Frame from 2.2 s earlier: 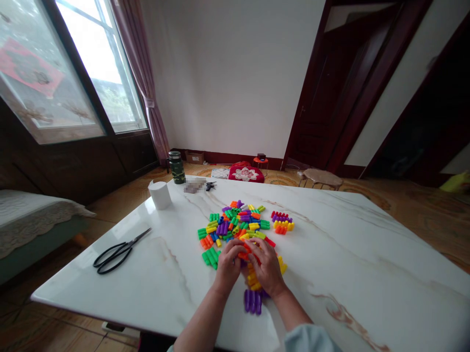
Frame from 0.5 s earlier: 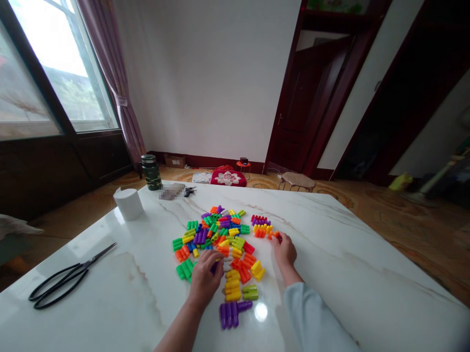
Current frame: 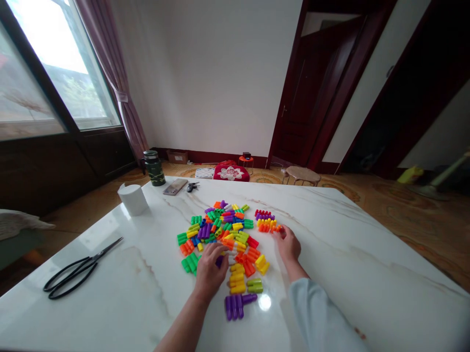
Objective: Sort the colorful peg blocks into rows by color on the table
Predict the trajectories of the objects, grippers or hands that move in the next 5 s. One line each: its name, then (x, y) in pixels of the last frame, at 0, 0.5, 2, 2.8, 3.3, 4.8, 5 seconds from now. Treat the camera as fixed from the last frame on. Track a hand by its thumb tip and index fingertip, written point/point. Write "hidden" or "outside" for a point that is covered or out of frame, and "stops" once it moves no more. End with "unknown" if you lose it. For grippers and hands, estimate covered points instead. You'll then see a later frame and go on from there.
red peg block: (253, 242) (253, 242) (246, 237) (266, 238) (268, 238) (262, 232) (262, 232)
red peg block: hidden hidden hidden (221, 248) (222, 248) (272, 234) (285, 235)
left hand: (226, 254)/(230, 251) (231, 260)/(235, 243) (224, 253)/(224, 245) stops
right hand: (276, 232)/(282, 226) (276, 233)/(282, 226) (247, 237)/(246, 235) (265, 238)/(265, 237) (268, 239)/(269, 235) (269, 238)/(270, 233) (287, 238)/(286, 235)

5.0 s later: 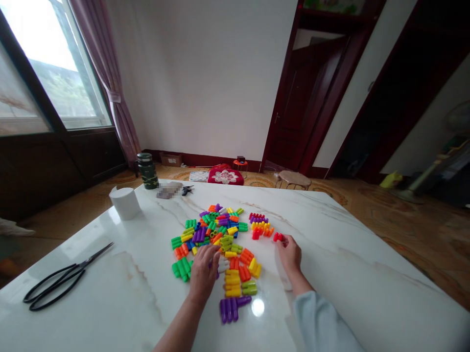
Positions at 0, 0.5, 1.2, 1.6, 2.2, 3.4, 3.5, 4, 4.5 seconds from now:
red peg block: (278, 238) (272, 234) (265, 235) stops
purple three-peg block: (228, 310) (228, 310) (228, 310) (228, 310) (230, 313) (207, 275) stops
lime green peg block: (249, 288) (249, 288) (249, 288) (249, 288) (249, 288) (249, 288) (249, 288) (249, 288) (263, 297)
left hand: (219, 253)/(221, 250) (217, 253)/(221, 250) (216, 253)/(221, 250) (224, 257)/(222, 245) (239, 287)/(236, 274) (250, 297)/(249, 299) (250, 298)/(249, 299) (229, 238)/(227, 236) (262, 303)/(260, 290)
right hand: (280, 240)/(280, 237) (274, 238)/(274, 234) (268, 239)/(268, 234) (261, 254)/(259, 255) stops

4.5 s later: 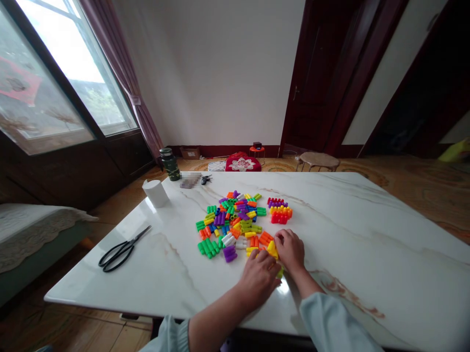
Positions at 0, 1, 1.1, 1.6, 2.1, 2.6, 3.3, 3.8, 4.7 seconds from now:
white peg block: (242, 242) hidden hidden hidden (249, 227) (252, 233) (290, 225) (279, 224) (280, 223)
left hand: (282, 280)/(280, 268) (244, 247)/(249, 238) (243, 254)/(251, 241) (241, 246)/(251, 235) (250, 233)/(251, 222) (252, 238)/(253, 227) (250, 235)/(252, 225) (248, 235)/(251, 225) (230, 247)/(229, 234)
right hand: (278, 237)/(277, 239) (278, 236)/(277, 239) (278, 236)/(277, 239) (278, 236)/(277, 239) (276, 232)/(276, 237) (255, 234)/(256, 232) (294, 224)/(293, 222) (284, 223)/(283, 222) (288, 229)/(288, 223)

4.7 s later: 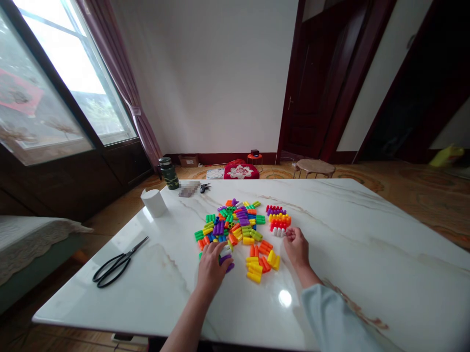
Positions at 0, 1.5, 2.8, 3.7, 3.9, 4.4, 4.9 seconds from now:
white peg block: (224, 251) (257, 245) (289, 231) stops
left hand: (229, 257)/(228, 244) (252, 246)/(252, 243) (243, 238)/(247, 241) (240, 231)/(249, 218) (241, 230)/(248, 219) (242, 226)/(247, 220) (238, 234)/(246, 236)
right hand: (287, 238)/(287, 231) (259, 244)/(256, 234) (289, 241)/(291, 246) (277, 248)/(279, 257) stops

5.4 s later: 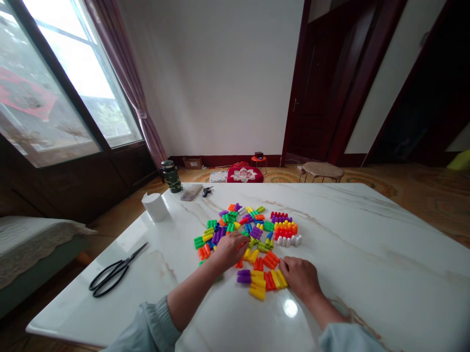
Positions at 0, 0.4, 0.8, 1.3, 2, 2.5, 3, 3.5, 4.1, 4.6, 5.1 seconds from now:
blue peg block: hidden hidden hidden (259, 221) (279, 254) (281, 255) (280, 255) (280, 256) (280, 255) (282, 252) (288, 248)
blue peg block: hidden hidden hidden hidden hidden hidden hidden (228, 228) (230, 226) (251, 248) (253, 249)
left hand: (247, 243)/(250, 243) (257, 224)/(262, 225) (261, 229)/(262, 223) (260, 225)/(262, 220) (267, 257)/(274, 244) (210, 234)/(220, 217) (218, 227)/(222, 220) (228, 238)/(231, 225) (229, 233)/(230, 223) (253, 258)/(248, 244) (253, 257)/(249, 243)
right hand: (284, 259)/(284, 268) (284, 260)/(285, 269) (284, 260)/(284, 269) (283, 258)/(285, 267) (283, 258)/(281, 258) (281, 257)/(280, 257) (280, 258)/(280, 256) (281, 258)/(280, 256) (281, 257)/(280, 256) (288, 252)/(282, 248) (293, 250)/(291, 245)

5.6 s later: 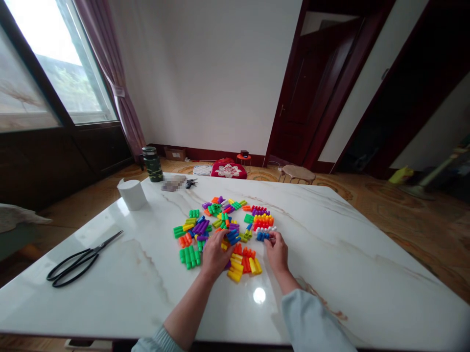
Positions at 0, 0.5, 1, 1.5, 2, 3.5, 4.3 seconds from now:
blue peg block: (232, 237) (233, 236) (247, 229) (276, 237) stops
left hand: (233, 244)/(230, 232) (232, 243)/(230, 232) (232, 243)/(230, 233) (232, 242)/(231, 235) (232, 242)/(231, 237) (229, 241)/(234, 238) (208, 225)/(209, 216)
right hand: (267, 239)/(269, 235) (260, 236)/(259, 235) (254, 233)/(253, 228) (282, 239)/(283, 230) (280, 240)/(282, 231) (237, 254)/(240, 238) (237, 253)/(240, 238)

